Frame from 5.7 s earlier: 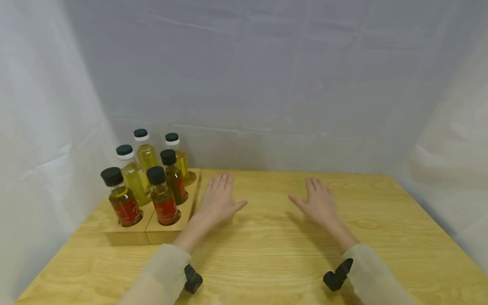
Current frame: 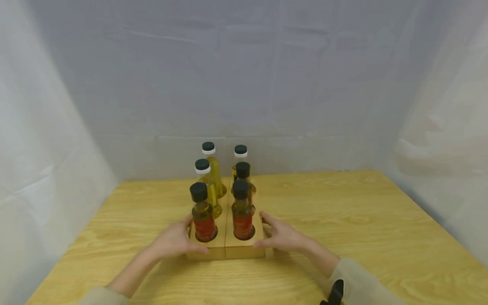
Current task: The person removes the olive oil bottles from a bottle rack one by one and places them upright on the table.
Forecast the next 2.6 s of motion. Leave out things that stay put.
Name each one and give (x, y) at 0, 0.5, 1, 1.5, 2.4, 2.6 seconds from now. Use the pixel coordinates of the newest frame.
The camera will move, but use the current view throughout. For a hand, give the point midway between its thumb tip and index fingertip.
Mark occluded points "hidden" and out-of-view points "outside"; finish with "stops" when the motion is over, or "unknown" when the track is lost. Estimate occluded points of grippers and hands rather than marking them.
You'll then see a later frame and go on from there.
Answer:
right hand: (251, 223) (253, 219) (256, 203) (242, 203) (236, 202) (243, 195)

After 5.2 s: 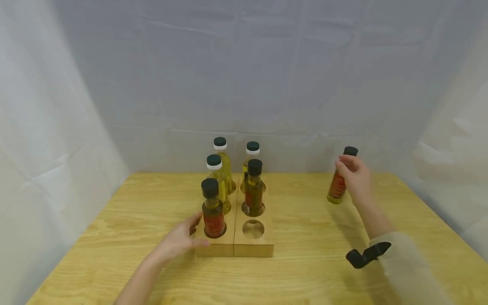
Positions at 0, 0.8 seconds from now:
right hand: (329, 158) (265, 172)

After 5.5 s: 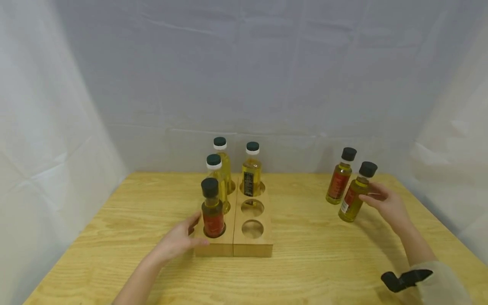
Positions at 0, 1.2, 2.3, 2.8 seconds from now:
right hand: (354, 187) (334, 183) (282, 168) unknown

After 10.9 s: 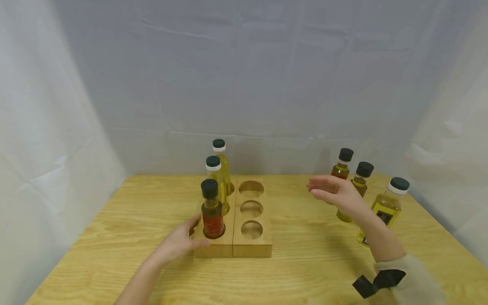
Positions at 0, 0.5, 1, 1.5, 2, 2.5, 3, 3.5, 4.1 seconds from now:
red-label oil bottle with black cap: (212, 212) (212, 212) (212, 212) (212, 212) (212, 212) (212, 212) (217, 207) (234, 190) hidden
right hand: (302, 185) (271, 183) (243, 189) (224, 199) (211, 204) (206, 210) (212, 202) (230, 185) unknown

